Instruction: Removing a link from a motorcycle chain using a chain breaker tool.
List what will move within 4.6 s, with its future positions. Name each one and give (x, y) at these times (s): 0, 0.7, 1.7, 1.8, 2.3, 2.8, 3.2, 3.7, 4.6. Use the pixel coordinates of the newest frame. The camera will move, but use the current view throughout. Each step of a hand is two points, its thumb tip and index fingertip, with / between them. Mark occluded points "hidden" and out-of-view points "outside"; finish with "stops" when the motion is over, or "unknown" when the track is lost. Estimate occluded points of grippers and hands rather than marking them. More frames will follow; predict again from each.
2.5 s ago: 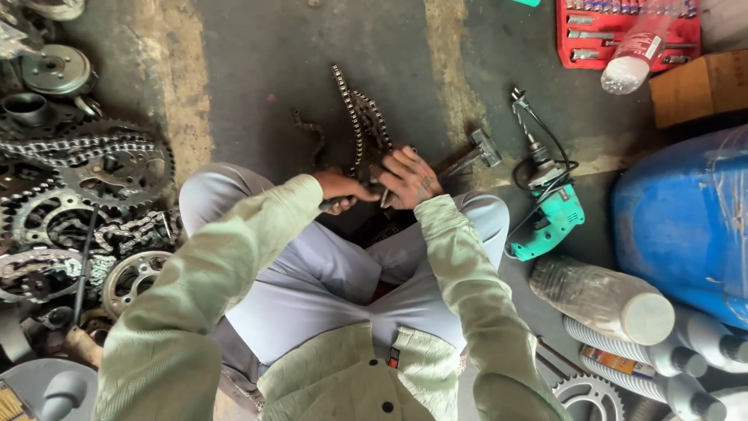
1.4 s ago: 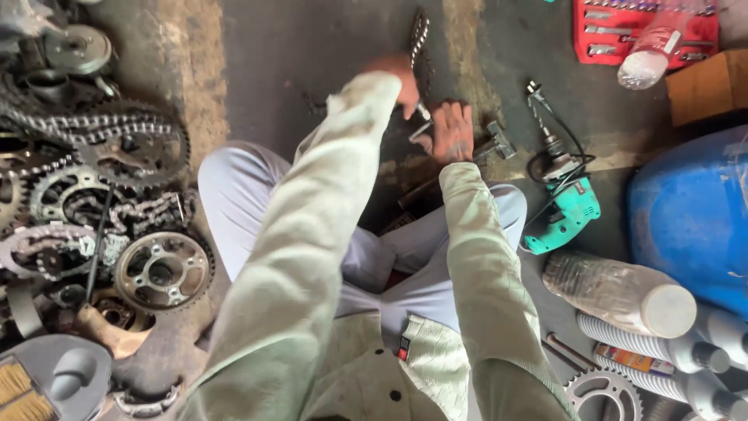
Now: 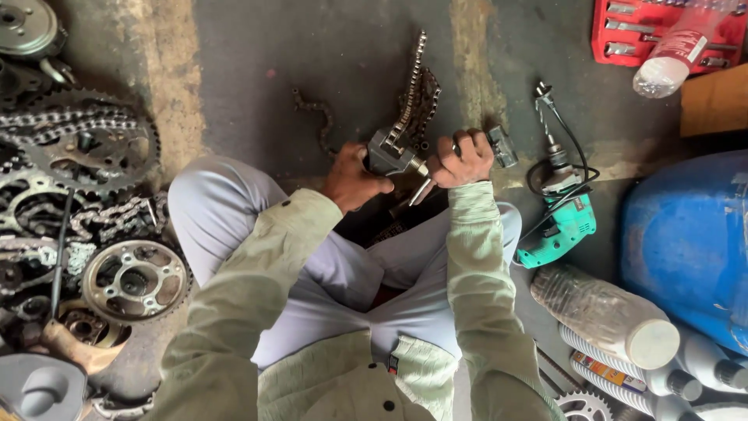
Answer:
chain breaker tool: (393, 157) (398, 155) (402, 158) (403, 162) (404, 163) (401, 160) (403, 158) (406, 167) (395, 166)
long motorcycle chain: (417, 96) (417, 89) (428, 107) (429, 109) (426, 107) (422, 104) (429, 102) (426, 111) (418, 110)
left hand: (391, 186)/(393, 165) (404, 177)/(403, 160) (404, 190)/(404, 178) (404, 190)/(402, 178) (411, 191)/(409, 177) (406, 185)/(405, 172) (411, 183)/(406, 177) (411, 191)/(411, 169) (404, 187)/(402, 176)
right hand: (423, 165)/(434, 155) (426, 156)/(439, 147) (411, 188)/(440, 157) (417, 179)/(430, 160) (428, 159)/(436, 148) (421, 161)/(430, 146) (417, 164)/(431, 144) (428, 175)/(437, 163) (416, 170)/(421, 154)

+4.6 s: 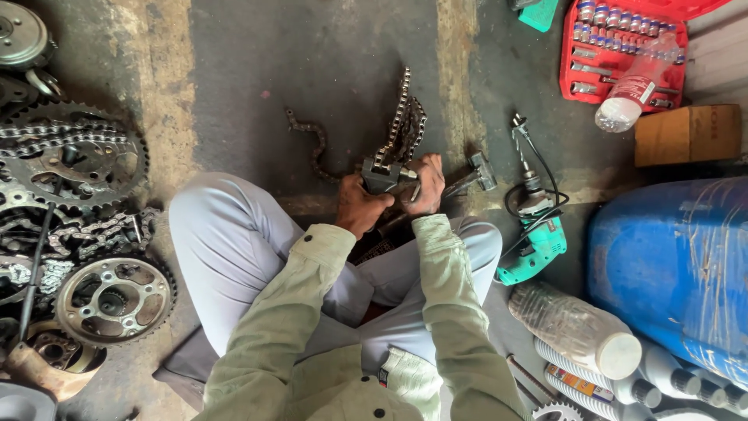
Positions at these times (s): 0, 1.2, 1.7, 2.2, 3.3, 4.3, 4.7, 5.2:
left hand: (391, 197)/(389, 186) (393, 201)/(389, 192) (393, 202)/(386, 187) (394, 200)/(386, 183) (396, 199)/(376, 173) (389, 196)/(370, 192) (387, 192)/(362, 192) (391, 182)/(358, 173)
right hand: (404, 180)/(410, 164) (421, 194)/(422, 158) (419, 192)/(418, 160) (417, 189)/(412, 166) (395, 174)/(400, 174) (414, 162)/(403, 180) (405, 170)/(411, 158) (407, 159)/(395, 177)

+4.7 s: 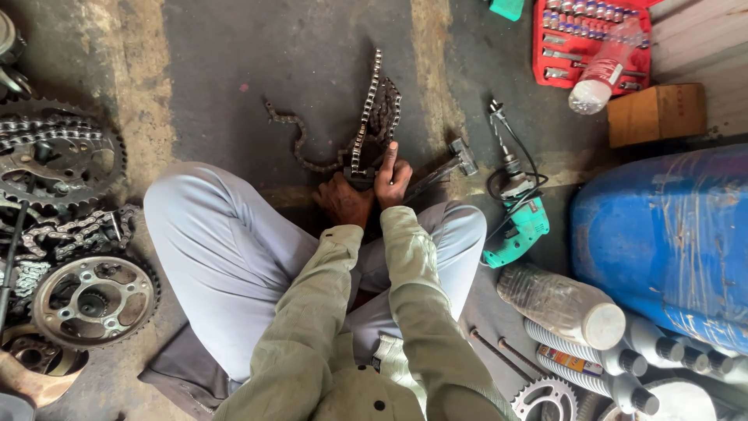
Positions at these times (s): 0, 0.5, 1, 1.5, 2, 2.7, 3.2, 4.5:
chain breaker tool: (363, 177) (365, 174) (363, 169) (359, 154) (351, 165) (366, 163) (371, 153) (356, 139)
long motorcycle chain: (380, 108) (381, 103) (378, 98) (376, 92) (347, 85) (375, 87) (397, 109) (364, 77)
small dark metal socket: hidden hidden hidden hidden hidden (401, 161) (417, 187) hidden
left hand: (372, 181)/(347, 182) (374, 171)/(342, 162) (375, 167)/(341, 162) (365, 160)/(339, 152) (358, 159)/(334, 151) (368, 169)/(347, 154) (373, 169)/(356, 137) (367, 151)/(341, 126)
right hand: (387, 159)/(393, 145) (390, 148)/(379, 166) (383, 150)/(381, 154) (389, 123)/(376, 146) (380, 125)/(388, 150) (395, 170)/(399, 151) (394, 182)/(404, 163) (393, 161)/(409, 132)

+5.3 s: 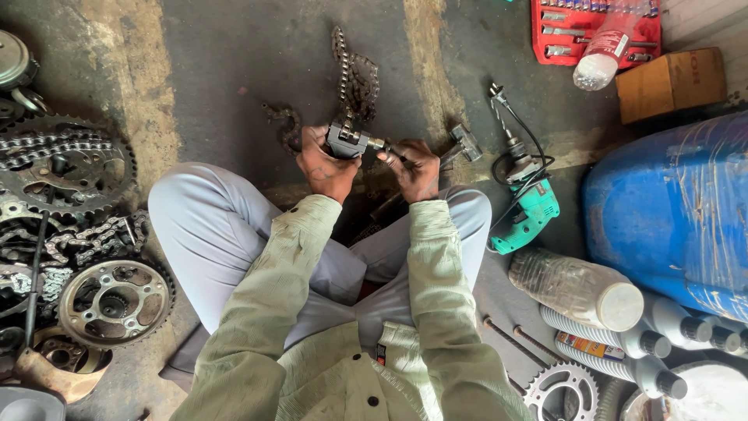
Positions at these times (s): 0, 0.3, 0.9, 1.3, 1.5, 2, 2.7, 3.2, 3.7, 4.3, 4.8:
right hand: (380, 159)/(388, 141) (386, 150)/(389, 166) (393, 146)/(413, 123) (382, 162)/(392, 133) (379, 159)/(388, 135) (383, 151)/(382, 163) (385, 157)/(388, 124) (373, 170)/(389, 123) (379, 153)/(384, 144) (389, 145)/(403, 115) (391, 149)/(428, 102)

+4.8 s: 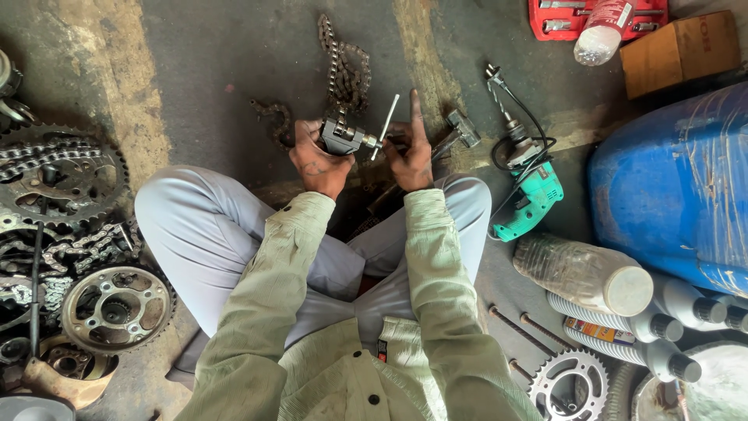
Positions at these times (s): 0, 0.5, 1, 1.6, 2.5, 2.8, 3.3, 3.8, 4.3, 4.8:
chain breaker tool: (344, 137) (345, 137) (343, 136) (343, 135) (344, 135) (344, 136) (345, 136) (347, 135) (352, 141) (360, 139)
right hand: (383, 141)/(416, 91) (381, 151)/(400, 93) (371, 158)/(384, 109) (372, 157)/(379, 122) (369, 147)/(373, 135) (370, 144)/(377, 152) (372, 140)/(371, 140) (368, 143)/(370, 139) (376, 136)/(378, 143) (381, 136)/(385, 140)

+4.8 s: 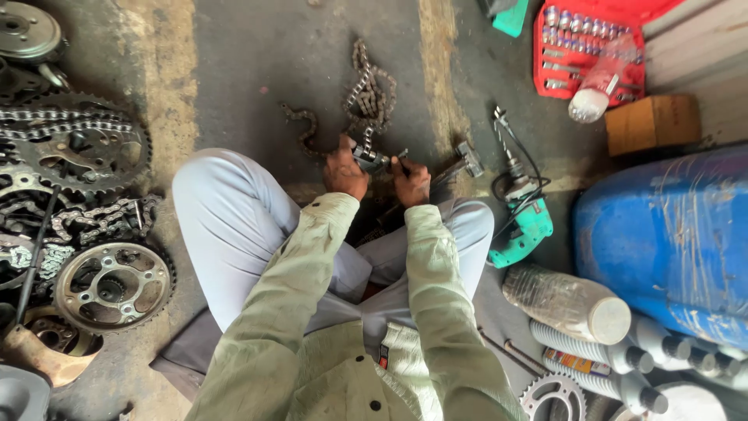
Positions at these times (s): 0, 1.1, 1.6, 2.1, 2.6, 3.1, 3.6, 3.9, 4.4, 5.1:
chain breaker tool: (370, 158) (376, 102) stops
long motorcycle chain: (370, 94) (376, 55) stops
small dark metal socket: (406, 171) (412, 122) stops
small metal chain link piece: hidden hidden hidden hidden hidden hidden outside outside (348, 25) (361, 69)
left hand: (365, 170)/(352, 144) outside outside outside outside outside outside outside (352, 23)/(354, 10) (356, 85)/(369, 68)
right hand: (392, 157)/(394, 162) (288, 60)/(312, 56) (297, 63)/(317, 65) (299, 59)/(317, 62) (304, 65)/(319, 63) (295, 48)/(315, 54) (291, 52)/(311, 56) (285, 46)/(305, 41) (334, 32)/(332, 44) (424, 101)/(431, 94)

